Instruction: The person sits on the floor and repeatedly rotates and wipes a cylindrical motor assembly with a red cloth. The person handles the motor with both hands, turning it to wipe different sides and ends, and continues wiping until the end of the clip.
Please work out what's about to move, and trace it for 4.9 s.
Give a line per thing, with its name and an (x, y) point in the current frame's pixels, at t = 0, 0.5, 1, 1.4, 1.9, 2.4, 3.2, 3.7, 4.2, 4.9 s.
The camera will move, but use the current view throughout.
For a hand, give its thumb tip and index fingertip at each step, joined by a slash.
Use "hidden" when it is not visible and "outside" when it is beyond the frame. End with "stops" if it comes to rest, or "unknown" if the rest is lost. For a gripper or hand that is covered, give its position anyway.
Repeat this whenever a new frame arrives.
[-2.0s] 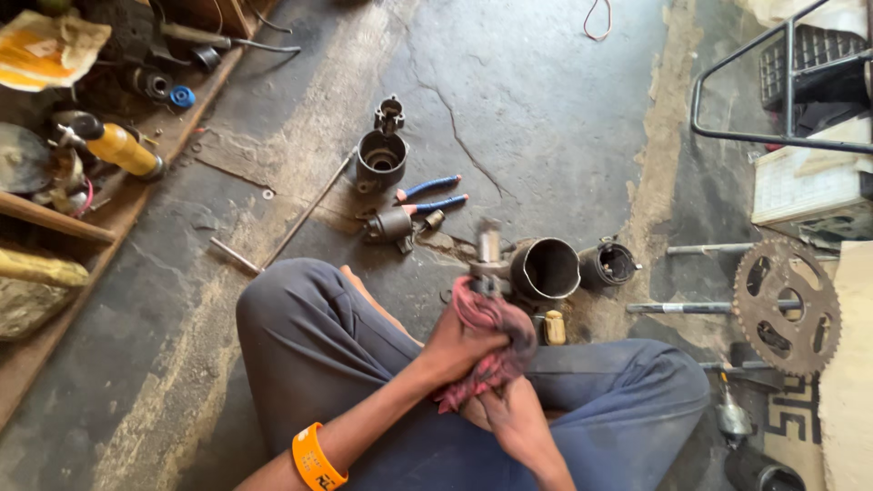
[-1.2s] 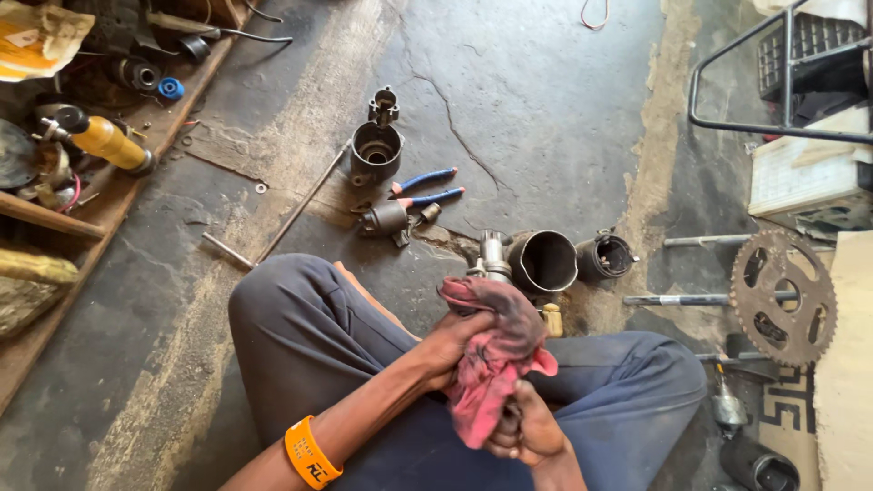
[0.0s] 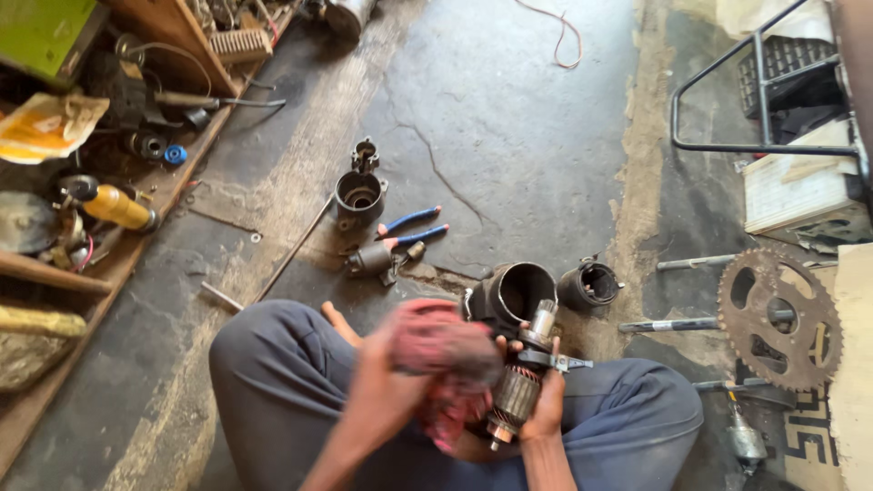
cylindrical metal motor armature: (524, 375) (531, 381) (456, 359) (428, 356) (428, 355) (433, 351) (439, 355) (430, 355) (434, 359) (440, 364)
stained red cloth: (445, 360) (400, 333) (426, 351) (454, 344) (455, 349) (460, 348) (461, 349) (458, 350) (470, 356) (470, 363)
small piece of sandpaper: hidden hidden hidden (559, 319) (499, 418) (490, 418) (469, 415) (446, 428) (450, 437) hidden
left hand: (443, 355)/(445, 314) (381, 322)/(404, 304) (426, 326)/(461, 326) (402, 320)/(441, 319) (395, 319)/(443, 324) (399, 315)/(452, 320) (409, 311)/(440, 322) (413, 316)/(440, 320) (420, 324)/(436, 319) (423, 326)/(442, 318)
right hand: (559, 345)/(525, 327) (566, 342)/(530, 326) (449, 319)/(445, 307) (557, 290)/(540, 285) (513, 411)/(484, 402) (502, 411)/(486, 402) (476, 397)/(455, 416) (451, 414)/(432, 430) (445, 427)/(446, 448) (435, 443)/(450, 464)

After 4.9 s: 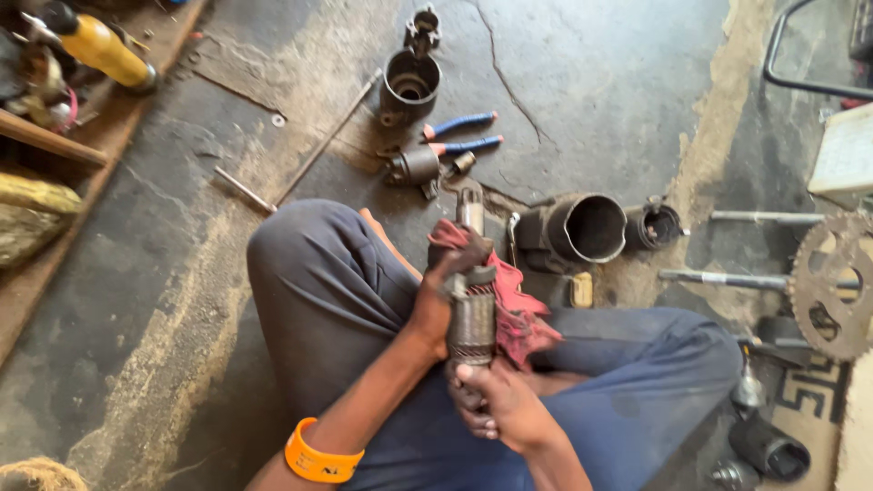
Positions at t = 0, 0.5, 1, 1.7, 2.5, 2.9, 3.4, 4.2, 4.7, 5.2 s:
cylindrical metal motor armature: (472, 293) (477, 306) (484, 314) (486, 318) (482, 311) (492, 329) (458, 302) (467, 290) stops
stained red cloth: (507, 297) (521, 327) (527, 334) (513, 324) (484, 284) (506, 306) (478, 285) (461, 263) stops
small piece of sandpaper: hidden hidden hidden hidden hidden hidden (521, 400) (528, 367) (568, 403) (513, 346)
left hand: (461, 251)/(481, 244) (470, 267)/(489, 257) (477, 282)/(498, 270) (482, 291)/(496, 266) (485, 289)/(494, 277) (502, 308)/(507, 284) (445, 258)/(460, 254) (459, 256)/(467, 250) (461, 254)/(468, 250) (462, 258)/(471, 259)
right hand: (456, 369)/(469, 390) (462, 383)/(460, 398) (466, 398)/(460, 402) (469, 392)/(469, 393) (457, 374)/(470, 397) (453, 389)/(456, 401) (522, 401)/(505, 391) (528, 367)/(526, 351) (595, 397)/(587, 392) (529, 360)/(529, 351)

